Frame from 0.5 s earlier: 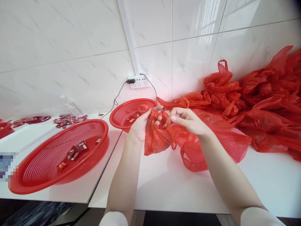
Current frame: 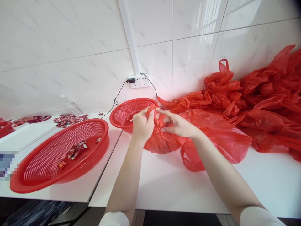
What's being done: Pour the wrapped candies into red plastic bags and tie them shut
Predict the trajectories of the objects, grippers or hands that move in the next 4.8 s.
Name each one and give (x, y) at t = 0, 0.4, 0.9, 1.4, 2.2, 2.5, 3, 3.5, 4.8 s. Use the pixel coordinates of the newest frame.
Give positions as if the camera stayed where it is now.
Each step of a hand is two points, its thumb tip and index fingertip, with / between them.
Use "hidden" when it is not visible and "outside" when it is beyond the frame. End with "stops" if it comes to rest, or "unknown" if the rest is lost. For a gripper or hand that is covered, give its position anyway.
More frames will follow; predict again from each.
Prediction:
red plastic bag: (161, 137) (163, 138) (163, 135) (162, 137) (166, 132) (169, 134) (168, 137) (257, 105) (259, 141)
red plastic bag: hidden hidden hidden hidden hidden hidden (178, 120) (178, 120) (167, 126)
left hand: (154, 109)/(160, 114) (163, 126)/(165, 119) (155, 119)/(159, 114) (161, 121)/(164, 117) (144, 115)/(137, 129) (151, 121)/(147, 132) (153, 121)/(152, 124) (165, 120)/(164, 123) (160, 117)/(163, 116)
right hand: (162, 129)/(154, 112) (165, 124)/(158, 112) (162, 122)/(157, 116) (164, 118)/(163, 120) (200, 89)/(192, 99) (193, 99)/(191, 105) (169, 134)/(167, 134) (281, 107)/(263, 98) (172, 120)/(168, 120)

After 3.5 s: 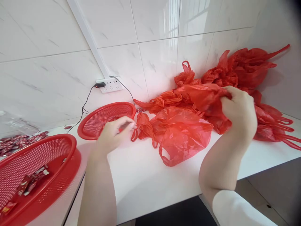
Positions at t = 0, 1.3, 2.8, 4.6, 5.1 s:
red plastic bag: (208, 100) (218, 129) stops
red plastic bag: (146, 126) (140, 130) (128, 156) hidden (138, 155)
left hand: (136, 125)/(136, 128) (132, 122)/(136, 121) (124, 123)/(126, 129) unknown
right hand: (223, 100)/(212, 94) (148, 122)/(144, 123) (140, 121)/(141, 121) unknown

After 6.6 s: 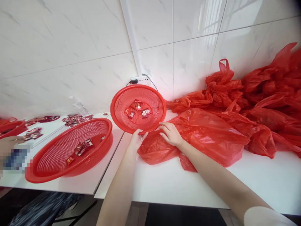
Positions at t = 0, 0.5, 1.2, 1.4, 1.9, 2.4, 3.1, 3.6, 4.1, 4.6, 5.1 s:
red plastic mesh basket: (138, 109) (143, 98) (149, 99) (144, 98) (147, 99) (157, 94) (146, 98) (159, 98) (146, 100) (136, 98) (132, 98)
left hand: (143, 130)/(142, 129) (147, 130)/(150, 126) (148, 132)/(150, 128) (146, 131)/(148, 126) (147, 132)/(147, 127) (152, 134)/(151, 131) (148, 132)/(149, 127) (155, 135)/(155, 131) (147, 131)/(150, 128) (142, 129)/(145, 126) (140, 129)/(142, 126)
right hand: (160, 134)/(158, 129) (155, 117)/(157, 110) (160, 132)/(153, 131) (160, 127)/(153, 126) (159, 129)/(153, 130) (162, 118)/(163, 107) (153, 128)/(149, 124) (157, 127)/(153, 117) (160, 113)/(160, 112) (155, 124)/(154, 127) (173, 160)/(172, 154)

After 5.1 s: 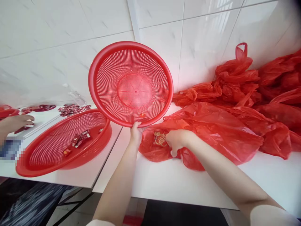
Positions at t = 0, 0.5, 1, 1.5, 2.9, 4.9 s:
red plastic mesh basket: (132, 85) (138, 85) (153, 80) (151, 78) (170, 75) (65, 147)
red plastic mesh basket: (67, 142) (67, 142) (67, 142) (67, 142) (74, 139) (135, 101)
left hand: (141, 122)/(143, 118) (144, 123)/(146, 120) (152, 126)/(151, 121) (148, 125)/(146, 119) (118, 121)/(118, 120) (144, 142)/(136, 144)
right hand: (176, 156)/(175, 150) (163, 143)/(163, 140) (157, 124)/(156, 111) (160, 124)/(154, 126) (184, 93)/(185, 96) (167, 127)/(166, 116)

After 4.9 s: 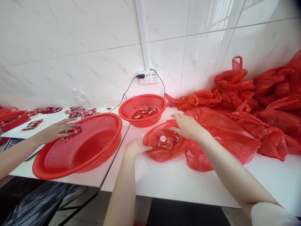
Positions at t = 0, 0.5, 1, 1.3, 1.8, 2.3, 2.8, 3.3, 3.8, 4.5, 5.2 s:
red plastic bag: (165, 142) (167, 129) (170, 129) (172, 120) (175, 124) (172, 129) (172, 127) (169, 122) (173, 129) (169, 127) (173, 121)
right hand: (173, 129)/(171, 119) (192, 104)/(191, 103) (186, 110)/(182, 100) (192, 98)/(192, 84) (188, 100)/(187, 84) (183, 107)/(174, 103) (194, 93)/(190, 97) (204, 86)/(201, 101) (181, 104)/(179, 103) (183, 100)/(180, 99) (209, 96)/(205, 87)

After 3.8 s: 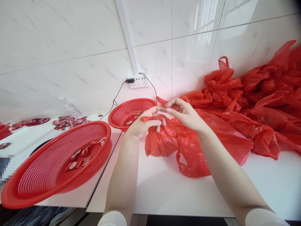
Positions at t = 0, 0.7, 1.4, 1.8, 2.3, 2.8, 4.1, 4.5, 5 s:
red plastic bag: (161, 138) (157, 135) (162, 127) (164, 139) (192, 103) (278, 118) (281, 126) stops
red plastic bag: hidden hidden hidden hidden (193, 133) (193, 133) (171, 124) (190, 124) (180, 92)
stack of flat red plastic bags: (203, 146) (203, 146) (203, 146) (203, 146) (203, 146) (203, 146) (182, 141) (185, 137) (187, 140)
left hand: (164, 123)/(169, 115) (158, 116)/(165, 112) (142, 114)/(142, 124) (148, 124)/(148, 122) (133, 103)/(135, 103) (165, 120)/(167, 116) (151, 110)/(157, 109) (165, 129)/(171, 127) unknown
right hand: (167, 110)/(166, 109) (171, 105)/(168, 104) (197, 99)/(193, 90) (170, 131)/(168, 119) (203, 99)/(201, 103) (265, 97)/(263, 94) (183, 124)/(180, 124) (174, 132)/(174, 129) (203, 93)/(197, 93)

